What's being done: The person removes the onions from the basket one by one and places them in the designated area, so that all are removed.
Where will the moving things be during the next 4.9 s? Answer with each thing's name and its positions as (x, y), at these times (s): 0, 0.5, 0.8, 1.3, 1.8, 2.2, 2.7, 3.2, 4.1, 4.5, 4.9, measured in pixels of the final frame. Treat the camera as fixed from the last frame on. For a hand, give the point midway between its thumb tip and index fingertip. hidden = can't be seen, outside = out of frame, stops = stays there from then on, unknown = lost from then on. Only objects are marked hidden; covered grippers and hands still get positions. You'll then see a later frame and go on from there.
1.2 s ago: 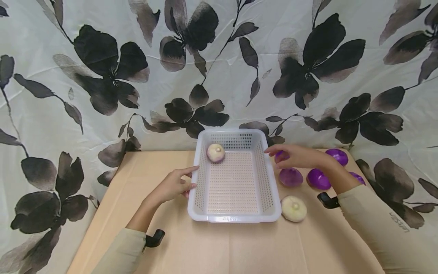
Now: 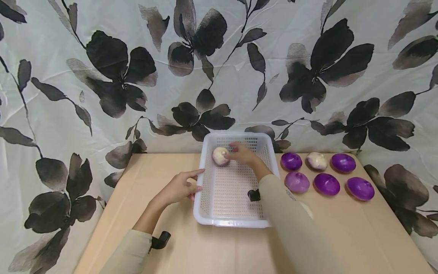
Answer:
pale white onion with purple tinge: (220, 156) (220, 156) (221, 157) (221, 157) (222, 157) (228, 150) (238, 140) (259, 144) (311, 173) (324, 191) (332, 209)
right hand: (226, 150) (222, 152) (221, 153) (221, 153) (220, 153) (225, 146) (234, 136) (255, 140) (308, 170) (323, 189) (330, 204)

